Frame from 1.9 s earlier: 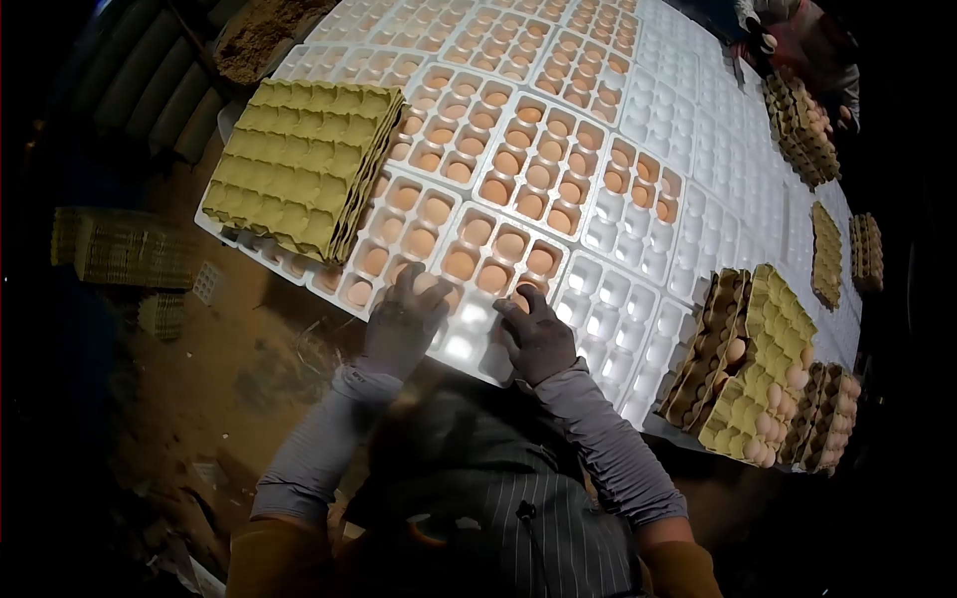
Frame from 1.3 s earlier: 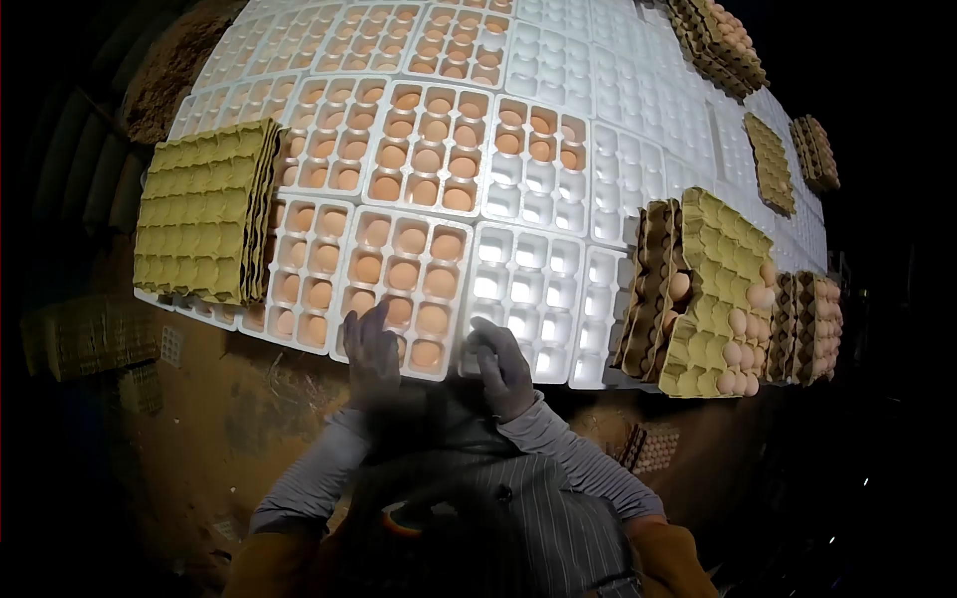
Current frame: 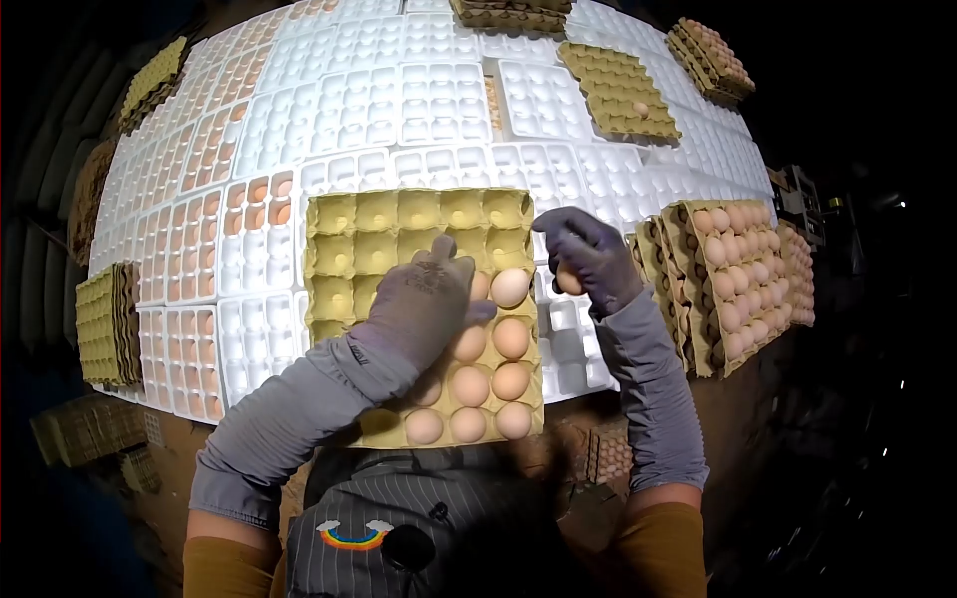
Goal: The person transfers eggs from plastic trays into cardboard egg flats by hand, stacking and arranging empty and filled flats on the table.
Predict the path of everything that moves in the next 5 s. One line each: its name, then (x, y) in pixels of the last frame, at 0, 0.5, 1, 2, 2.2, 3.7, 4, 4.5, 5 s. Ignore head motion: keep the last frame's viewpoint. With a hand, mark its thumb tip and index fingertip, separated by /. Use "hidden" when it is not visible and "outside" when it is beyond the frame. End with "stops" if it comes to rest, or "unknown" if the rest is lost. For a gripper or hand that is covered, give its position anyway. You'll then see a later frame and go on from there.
handful of eggs: (456, 296) (441, 315) (321, 348) (236, 388) (246, 382) (246, 396) stops
handful of eggs: (570, 277) (530, 311) (546, 306) (281, 391) (291, 384) (280, 388) stops
handful of eggs: hidden hidden (435, 414) (435, 414) (435, 414) (425, 427) (449, 397) (269, 461) (230, 319)
handful of eggs: hidden hidden (496, 397) (496, 397) (496, 397) (568, 380) (521, 401) (273, 474) (258, 343)
left hand: (488, 300)/(468, 266) (461, 354)/(467, 319) (237, 325)/(337, 338) (230, 383)/(228, 356) (252, 378)/(244, 354) (446, 459)/(446, 405) (456, 436)/(458, 400) (248, 477)/(265, 444) (225, 334)/(225, 311)
right hand: (539, 246)/(533, 234) (523, 356)/(525, 307) (523, 344)/(533, 304) (245, 393)/(233, 374) (260, 368)/(249, 348) (563, 407)/(546, 368) (524, 426)/(517, 399) (254, 502)/(243, 460) (240, 360)/(234, 341)

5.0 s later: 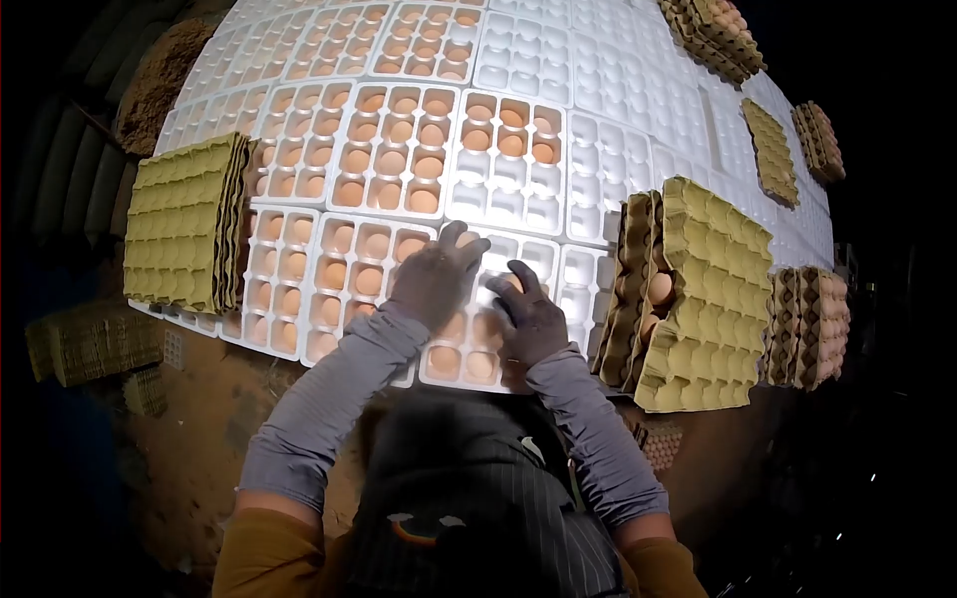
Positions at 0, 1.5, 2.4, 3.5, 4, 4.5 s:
yellow-green cardboard egg flat: (713, 296) (157, 227) (217, 273) stops
handful of eggs: hidden hidden (673, 255) (666, 253) (650, 286) (587, 334)
handful of eggs: hidden hidden (691, 232) (705, 257) (710, 273) (678, 274)
left hand: (476, 272)/(484, 243) (168, 282)/(148, 293) (403, 246)/(366, 197) (677, 257)/(666, 231) (669, 306)/(671, 277) (620, 352)/(599, 320)
right hand: (496, 310)/(494, 285) (596, 331)/(605, 257) (710, 246)/(713, 223) (716, 294)/(713, 270) (715, 308)/(721, 290) (683, 311)/(691, 276)

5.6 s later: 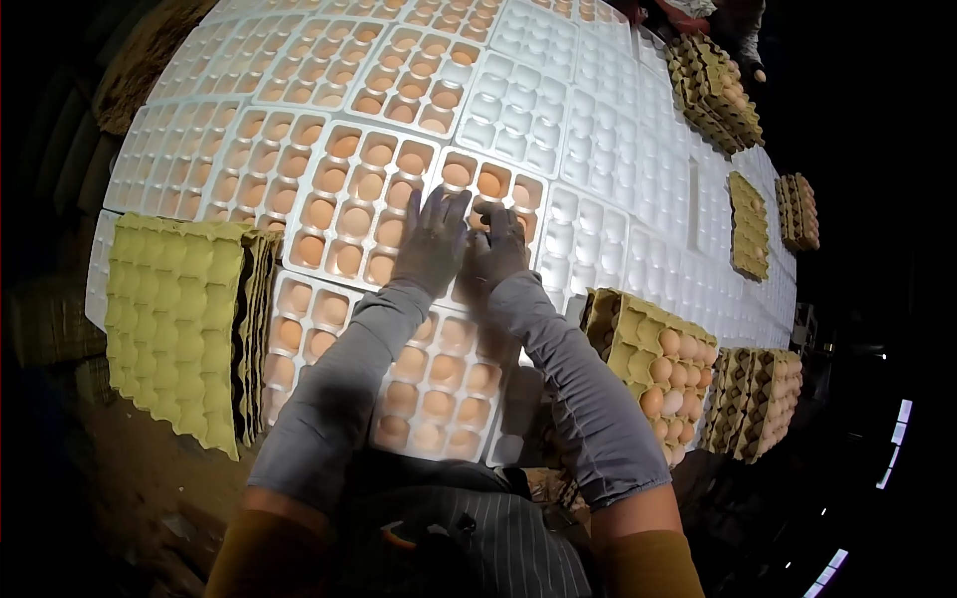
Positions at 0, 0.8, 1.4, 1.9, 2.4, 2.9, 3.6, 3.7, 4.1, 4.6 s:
handful of eggs: (438, 247) (465, 278) (465, 278) (465, 278) (465, 278) hidden hidden hidden hidden hidden
handful of eggs: (486, 247) (512, 279) (512, 279) (512, 279) (512, 279) hidden hidden hidden hidden hidden
handful of eggs: hidden (664, 344) (650, 365) (644, 385) (642, 398) (537, 176) (504, 113) (503, 117) (498, 133) (498, 133)
handful of eggs: hidden (699, 353) (675, 368) (675, 390) (695, 385) (642, 213) (541, 124) (543, 145) stops
left hand: (464, 226)/(470, 191) (684, 353)/(696, 334) (672, 388)/(670, 357) (663, 411)/(671, 391) (655, 407)/(652, 390) (552, 207)/(549, 163) (540, 104)/(546, 75) (536, 119)/(547, 93) (619, 230)/(631, 208) (711, 387)/(714, 372)
right hand: (474, 233)/(476, 212) (708, 370)/(719, 353) (682, 383)/(686, 356) (688, 410)/(692, 391) (695, 413)/(707, 386) (632, 238)/(648, 210) (536, 121)/(540, 93) (562, 128)/(566, 98) (720, 352)/(724, 334) (754, 353)/(746, 335)

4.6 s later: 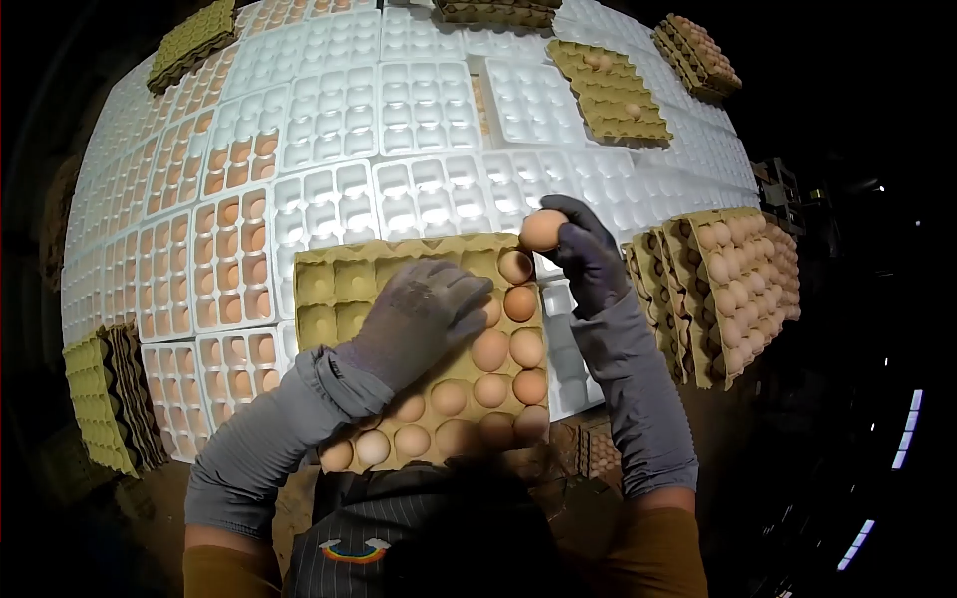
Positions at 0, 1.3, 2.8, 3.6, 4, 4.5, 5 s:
handful of eggs: (476, 311) (476, 378) (312, 142) stops
handful of eggs: (543, 230) (560, 287) (358, 130) stops
handful of eggs: hidden hidden hidden (327, 409) (326, 416) (359, 412) (319, 424)
handful of eggs: hidden hidden hidden (523, 351) (524, 388) (448, 406) (408, 390)
left hand: (484, 316)/(484, 291) (499, 396)/(495, 366) (346, 130)/(343, 101) (340, 417)/(334, 387) (333, 427)/(333, 392) (376, 434)/(355, 406) (333, 465)/(324, 431)
right hand: (560, 229)/(544, 209) (578, 285)/(549, 266) (361, 123)/(352, 97) (526, 360)/(520, 323) (493, 407)/(494, 380) (456, 403)/(432, 395) (423, 419)/(416, 382)

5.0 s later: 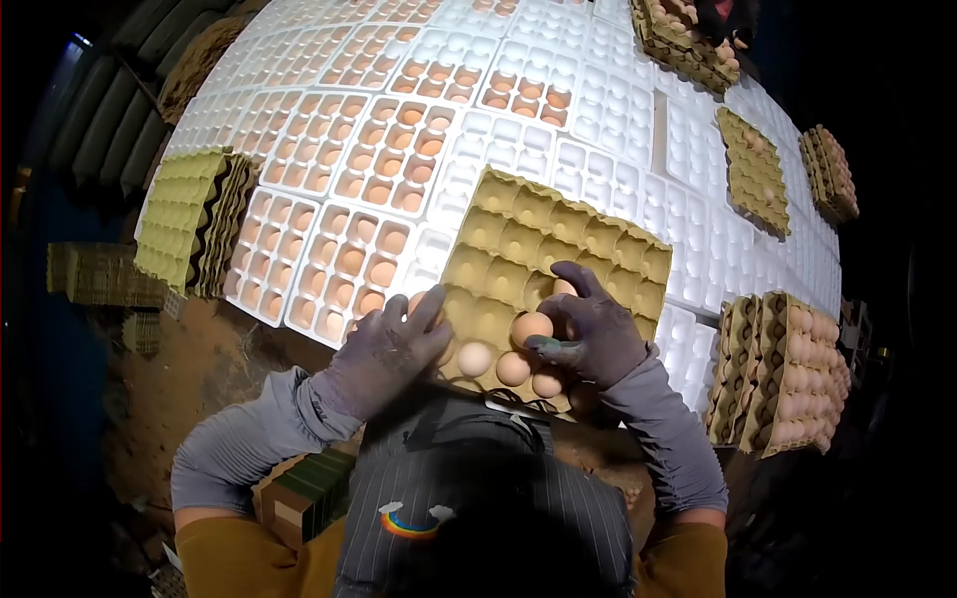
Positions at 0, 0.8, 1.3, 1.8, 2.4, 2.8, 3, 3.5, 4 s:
handful of eggs: (426, 321) (462, 131) (476, 129) (481, 137) (481, 137) (481, 137) (481, 137) (481, 137) hidden
handful of eggs: (543, 317) (558, 132) (515, 131) (524, 158) (524, 158) (524, 158) (524, 158) (524, 158) hidden
handful of eggs: hidden hidden hidden hidden (484, 360) (515, 368) (526, 370) (408, 340) (422, 240)
handful of eggs: hidden hidden hidden (618, 337) (674, 370) (630, 404) (682, 414) (558, 369) (425, 165)
left hand: (426, 361)/(443, 322) (470, 137)/(462, 115) (490, 145)/(493, 117) (433, 169)/(442, 147) (480, 380)/(503, 349) (514, 389)/(526, 344) (532, 389)/(554, 346) (376, 303)/(426, 312) (436, 259)/(436, 228)
right hand: (544, 348)/(553, 313) (547, 138)/(561, 131) (511, 138)/(507, 120) (649, 239)/(647, 218) (679, 373)/(677, 344) (619, 415)/(630, 384) (679, 412)/(663, 372) (559, 394)/(565, 368) (444, 193)/(437, 173)

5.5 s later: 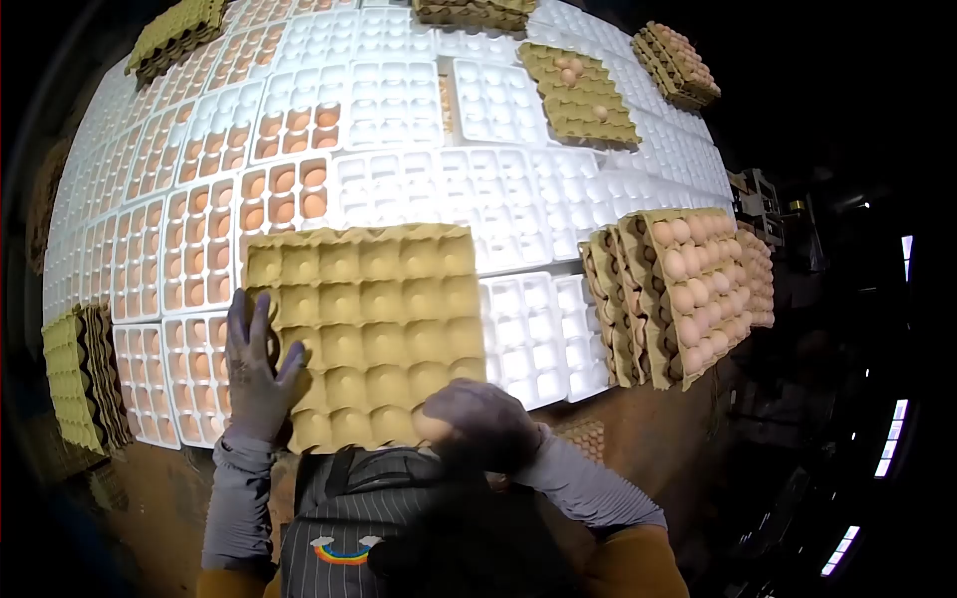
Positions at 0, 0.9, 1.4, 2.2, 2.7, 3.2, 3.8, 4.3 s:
yellow cardboard egg flat: (366, 336) (366, 337) (107, 348) (62, 381) stops
tan cardboard flat of eggs: hidden hidden (254, 391) (254, 391) (367, 344) (533, 331) (526, 333) (526, 333)
handful of eggs: hidden hidden hidden hidden (292, 262) (292, 262) (454, 275) (459, 294)
handful of eggs: hidden hidden hidden hidden (332, 256) (332, 256) (494, 259) (498, 289)
left hand: (293, 349)/(265, 293) (272, 389)/(246, 351) (146, 460)/(111, 455) (105, 391)/(99, 363) (282, 359)/(276, 323) (476, 350)/(457, 328) (469, 268)/(478, 239) (486, 300)/(465, 279)
right hand: (439, 430)/(427, 402) (478, 341)/(489, 299) (184, 409)/(192, 340) (477, 333)/(501, 297) (457, 326)/(452, 313) (593, 330)/(596, 310) (506, 269)/(498, 229) (497, 300)/(508, 278)

